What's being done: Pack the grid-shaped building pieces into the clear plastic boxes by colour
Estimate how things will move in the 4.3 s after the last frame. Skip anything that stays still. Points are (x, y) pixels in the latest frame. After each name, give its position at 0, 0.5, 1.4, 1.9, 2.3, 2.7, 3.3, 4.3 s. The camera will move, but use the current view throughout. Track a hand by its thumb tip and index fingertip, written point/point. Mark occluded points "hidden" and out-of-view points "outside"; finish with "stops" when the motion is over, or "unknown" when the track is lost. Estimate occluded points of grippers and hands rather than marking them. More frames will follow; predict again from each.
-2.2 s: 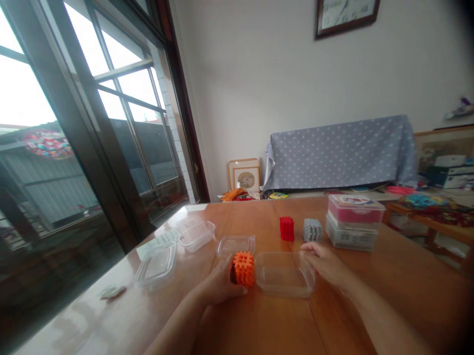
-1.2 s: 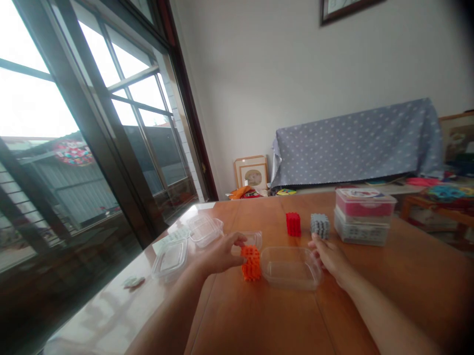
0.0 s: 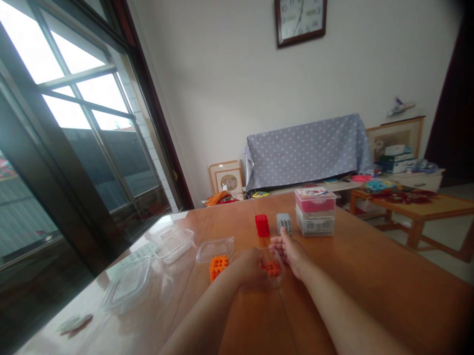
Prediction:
orange grid piece: (219, 262) (219, 262) (219, 266) (219, 257) (263, 261) (269, 268) (269, 272) (269, 272)
left hand: (263, 276)/(265, 272) (262, 270)/(266, 272) (210, 276)/(217, 256) (212, 269)/(216, 253) (259, 273)/(261, 259) (266, 280)/(266, 266) (261, 265)/(260, 258) (212, 277)/(219, 257)

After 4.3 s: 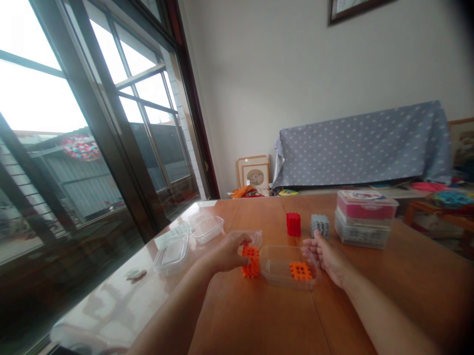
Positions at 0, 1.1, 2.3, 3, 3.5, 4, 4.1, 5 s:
orange grid piece: (250, 253) (302, 266) (301, 269) (301, 269) hidden hidden hidden hidden
orange grid piece: hidden (250, 253) (250, 255) (260, 246) (300, 261) (301, 267) stops
left hand: (245, 261)/(251, 244) (301, 277)/(299, 263) (249, 258)/(251, 243) (260, 257)/(263, 241) (301, 276)/(300, 260) (290, 255)/(291, 250) (278, 246)/(278, 243) (247, 260)/(252, 245)

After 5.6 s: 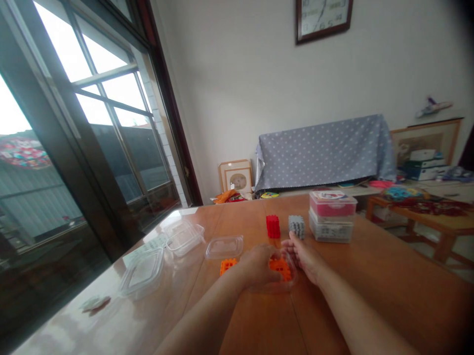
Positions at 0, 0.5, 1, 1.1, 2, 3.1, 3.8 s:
orange grid piece: (228, 264) (228, 266) (228, 267) (228, 267) (274, 262) (281, 270) (281, 270)
left hand: (281, 280)/(280, 261) (271, 265)/(268, 254) (227, 277)/(230, 254) (226, 280)/(230, 257) (274, 275)/(275, 260) (269, 257)/(269, 250) (225, 278)/(229, 254)
right hand: (290, 233)/(283, 245) (290, 234)/(284, 244) (288, 237)/(283, 247) (288, 237)/(282, 247) (289, 235)/(283, 246) (290, 233)/(284, 244) (282, 242)/(280, 250)

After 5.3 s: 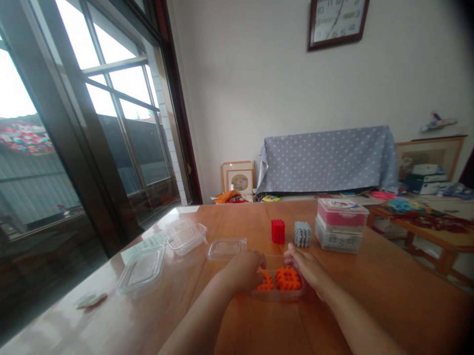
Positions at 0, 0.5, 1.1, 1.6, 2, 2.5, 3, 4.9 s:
orange grid piece: hidden (228, 268) (233, 273) (233, 268) (259, 271) (261, 276) (261, 281) (261, 281)
left hand: (262, 277)/(266, 270) (265, 275)/(264, 282) (227, 280)/(232, 263) (231, 273)/(234, 261) (258, 280)/(260, 270) (259, 280)/(261, 273) (256, 277)/(267, 278) unknown
right hand: (291, 245)/(285, 257) (290, 246)/(285, 256) (290, 248)/(286, 258) (290, 248)/(286, 257) (290, 248)/(285, 258) (290, 247)/(285, 258) (291, 247)/(285, 258) (259, 283)/(257, 258)

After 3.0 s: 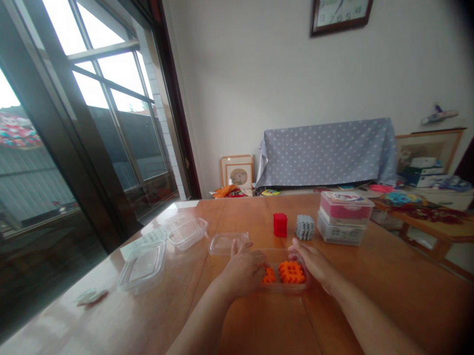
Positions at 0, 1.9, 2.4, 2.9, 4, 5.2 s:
orange grid piece: (236, 277) (236, 277) (236, 277) (236, 277) (245, 250) (260, 274)
right hand: (295, 241)/(288, 251) (264, 277)/(261, 251) (267, 270)/(261, 247) (293, 246)/(285, 234) (297, 241)/(291, 243) (266, 280)/(256, 259)

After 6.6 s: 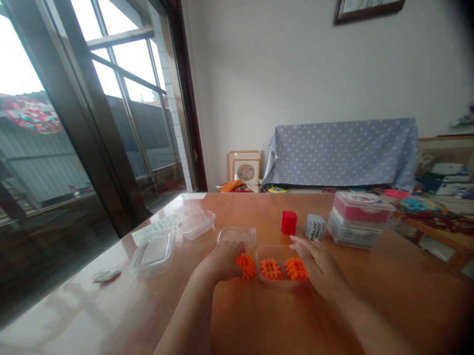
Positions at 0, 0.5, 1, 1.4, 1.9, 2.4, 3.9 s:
orange grid piece: (245, 261) (267, 251) (271, 265) (268, 267) (268, 267) (268, 267) hidden
orange grid piece: hidden hidden hidden (247, 267) (247, 265) (247, 263) (269, 267)
left hand: (238, 273)/(245, 256) (263, 262)/(265, 248) (261, 262)/(267, 252) (243, 255)/(249, 247) (244, 279)/(247, 255) (241, 275)/(243, 262) (251, 251)/(255, 247)
right hand: (299, 249)/(290, 239) (300, 246)/(291, 238) (296, 251)/(287, 241) (279, 274)/(268, 255) (278, 275)/(269, 262) (279, 276)/(270, 262) (280, 272)/(270, 261)

